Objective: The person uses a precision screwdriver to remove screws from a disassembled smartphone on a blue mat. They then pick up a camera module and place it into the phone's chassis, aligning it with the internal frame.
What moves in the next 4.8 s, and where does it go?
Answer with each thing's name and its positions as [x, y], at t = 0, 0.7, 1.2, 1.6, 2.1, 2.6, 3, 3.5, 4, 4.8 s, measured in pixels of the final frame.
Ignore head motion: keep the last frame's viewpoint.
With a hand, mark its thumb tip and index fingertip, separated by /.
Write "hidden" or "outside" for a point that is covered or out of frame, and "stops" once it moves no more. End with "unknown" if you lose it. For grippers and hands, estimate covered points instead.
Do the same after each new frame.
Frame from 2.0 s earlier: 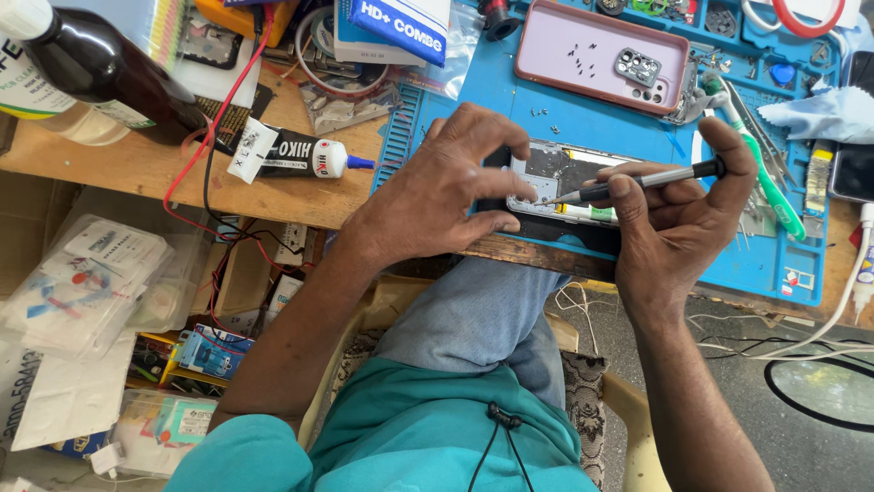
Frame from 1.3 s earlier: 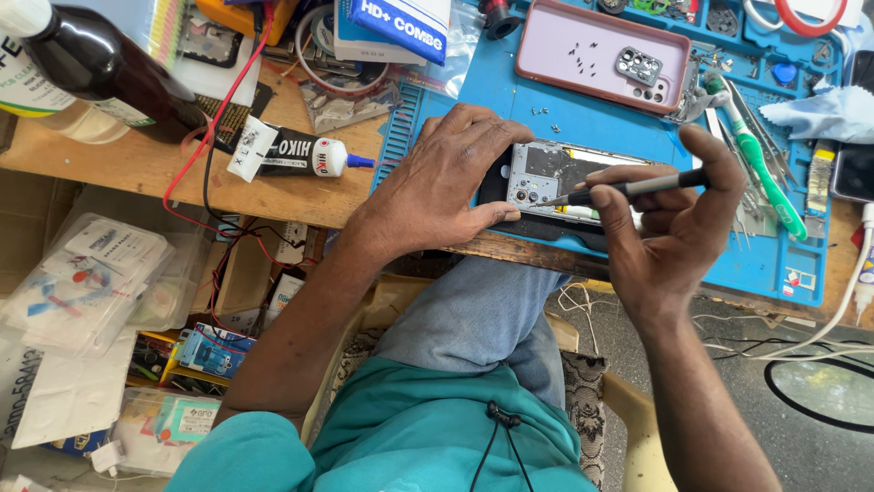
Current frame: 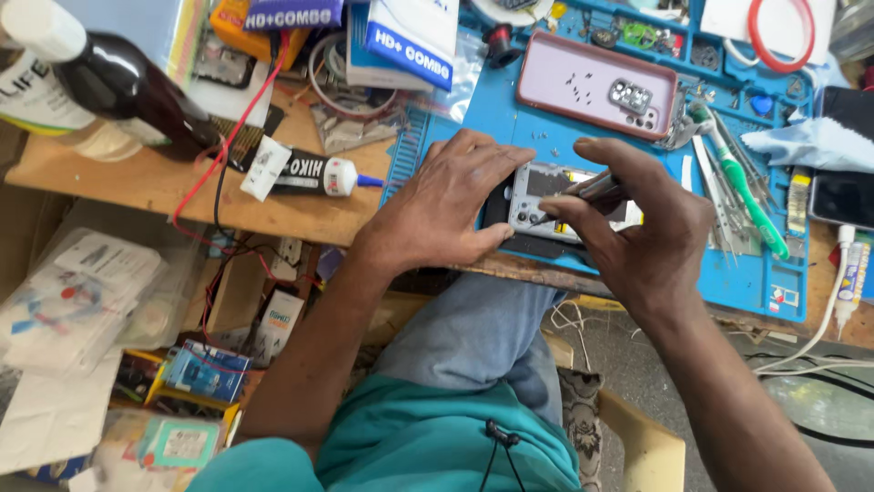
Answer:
black and silver precision screwdriver: [584, 193] [582, 197] [701, 139] [634, 108] [640, 108] [659, 111] [626, 132] [626, 172] [616, 185] [619, 193]
left hand: [506, 231]/[531, 145] [505, 232]/[528, 150] [507, 233]/[531, 147] [511, 235]/[529, 144] [512, 237]/[529, 146] [511, 235]/[529, 151] [521, 191]/[525, 169] [512, 183]/[512, 171] [509, 185]/[514, 165] [519, 233]/[533, 157]
right hand: [551, 184]/[593, 117] [544, 209]/[580, 140] [658, 148]/[783, 83] [612, 113]/[685, 50] [622, 110]/[704, 47] [635, 111]/[718, 59] [611, 129]/[678, 77] [614, 165]/[687, 122] [601, 182]/[666, 141] [592, 186]/[667, 143]

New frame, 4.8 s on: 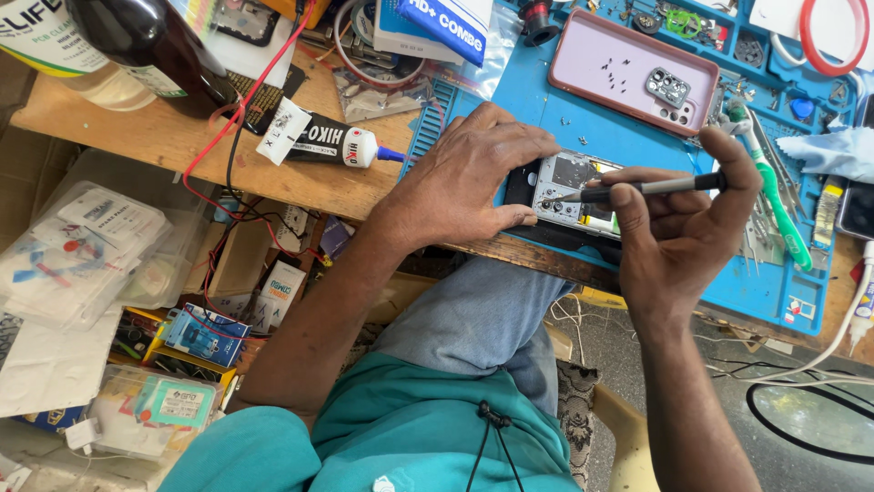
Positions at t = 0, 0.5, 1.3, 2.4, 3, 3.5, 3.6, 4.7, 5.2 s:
black and silver precision screwdriver: [642, 189] [581, 180] [602, 182] [663, 151] [625, 161] [662, 184] [655, 182] [647, 182] [647, 184]
left hand: [531, 223]/[554, 145] [525, 224]/[546, 154] [533, 225]/[570, 91] [513, 204]/[543, 105] [504, 153]/[535, 67] [536, 230]/[561, 99] [536, 229]/[561, 100] [533, 224]/[539, 178] [534, 226]/[547, 144]
right hand: [615, 180]/[700, 140] [551, 198]/[559, 122] [550, 179]/[604, 112] [621, 165]/[712, 112] [606, 155]/[696, 112] [644, 177]/[747, 144] [638, 174]/[735, 140] [628, 176]/[719, 142] [628, 181]/[717, 153]

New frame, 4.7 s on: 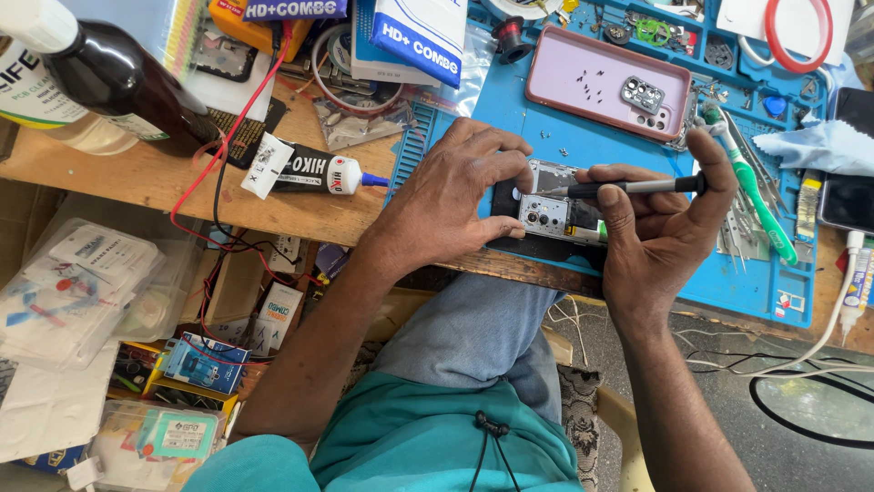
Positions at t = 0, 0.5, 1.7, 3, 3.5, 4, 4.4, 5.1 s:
black and silver precision screwdriver: [625, 189] [625, 191] [554, 161] [588, 154] [727, 166] [762, 209] [758, 207] [741, 193]
disassembled smartphone: [584, 205] [584, 206] [583, 212] [593, 210] [602, 209] [626, 207] [633, 193] [613, 192]
left hand: [519, 236]/[520, 192] [520, 238]/[525, 158] [520, 233]/[527, 141] [520, 237]/[532, 150] [525, 240]/[532, 173] [539, 242]/[563, 120] [544, 235]/[567, 113] [530, 233]/[553, 136]
right hand: [607, 183]/[690, 147] [607, 189]/[689, 157] [525, 184]/[537, 104] [563, 176]/[613, 80] [703, 171]/[823, 121] [733, 228]/[850, 205] [738, 218]/[838, 196] [720, 206]/[806, 172]

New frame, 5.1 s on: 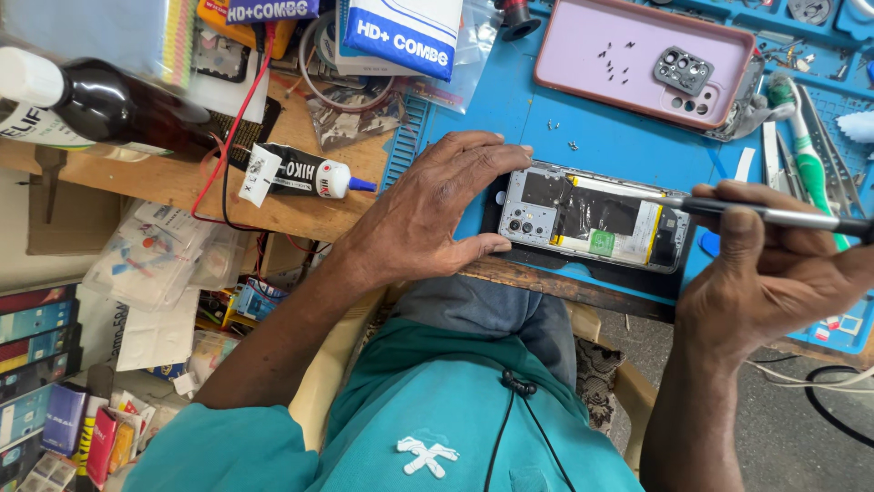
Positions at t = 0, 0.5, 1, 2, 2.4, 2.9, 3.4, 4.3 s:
black and silver precision screwdriver: [765, 216] [765, 198] [668, 90] [782, 198] [770, 195] [770, 200] [726, 182] [731, 176]
disassembled smartphone: [593, 217] [592, 214] [591, 219] [565, 218] stops
left hand: [503, 253]/[524, 158] [488, 262]/[506, 190] [510, 251]/[521, 157] [561, 308]/[604, 213] [567, 321]/[613, 224] [564, 320]/[614, 224] [576, 347]/[621, 229] [568, 355]/[621, 230]
right hand: [735, 229]/[854, 200] [731, 203]/[866, 183] [644, 93]/[736, 14] [771, 185]/[872, 163] [753, 185]/[853, 157] [752, 189]/[854, 167] [673, 183]/[749, 118] [660, 186]/[732, 112]

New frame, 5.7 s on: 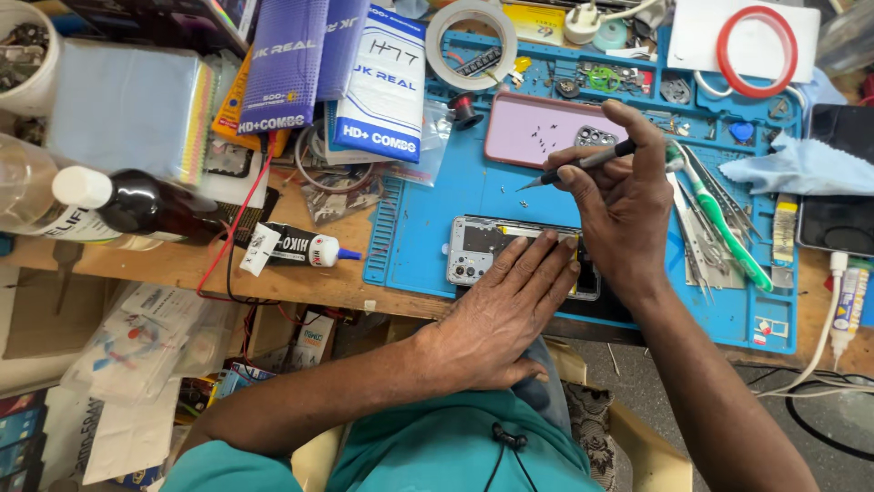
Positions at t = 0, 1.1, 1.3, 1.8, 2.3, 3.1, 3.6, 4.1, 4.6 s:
black and silver precision screwdriver: [584, 164] [694, 240] [692, 239] [687, 239] [689, 243] [688, 247] [651, 220] [647, 218] [654, 214]
left hand: [540, 376]/[569, 264] [550, 381]/[570, 265] [549, 380]/[569, 265] [568, 363]/[581, 254] [588, 336]/[591, 236] [577, 343]/[584, 239] [575, 326]/[584, 245] stops
right hand: [564, 168]/[607, 113] [685, 229]/[753, 211] [683, 228]/[753, 209] [676, 229]/[746, 208] [679, 234]/[750, 217] [672, 241]/[744, 225] [625, 228]/[659, 174] [612, 230]/[652, 167] [619, 221]/[666, 161]

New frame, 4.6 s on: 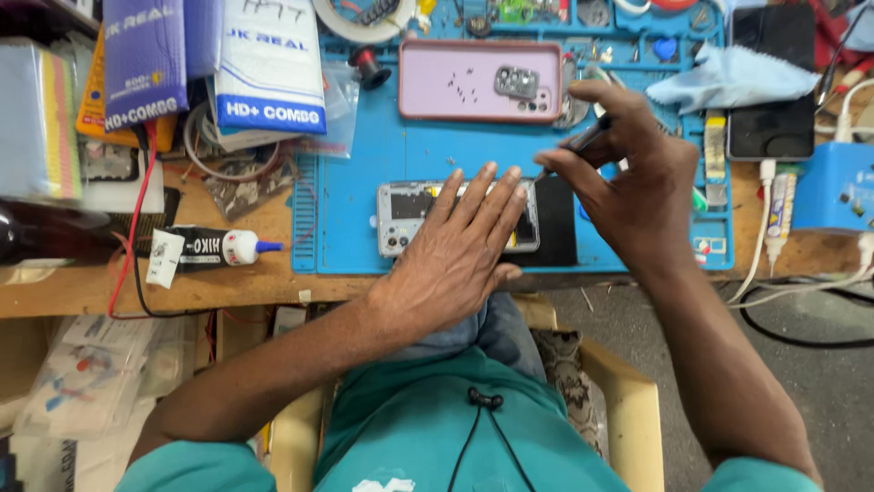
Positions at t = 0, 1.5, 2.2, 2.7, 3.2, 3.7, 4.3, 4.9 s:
black and silver precision screwdriver: [576, 145] [491, 106] [614, 172] [607, 172] [610, 175] [558, 178] [572, 168] [563, 159]
left hand: [521, 272]/[515, 189] [505, 336]/[498, 242] [510, 297]/[499, 207] [517, 279]/[510, 192] [512, 280]/[507, 199] [509, 299]/[504, 203] [509, 308]/[503, 203] [509, 307]/[504, 204]
right hand: [545, 158]/[579, 84] [473, 107]/[510, 39] [594, 164]/[660, 128] [590, 166]/[655, 129] [591, 171]/[655, 136] [543, 189]/[562, 130] [526, 175]/[556, 112] [527, 173]/[552, 103]

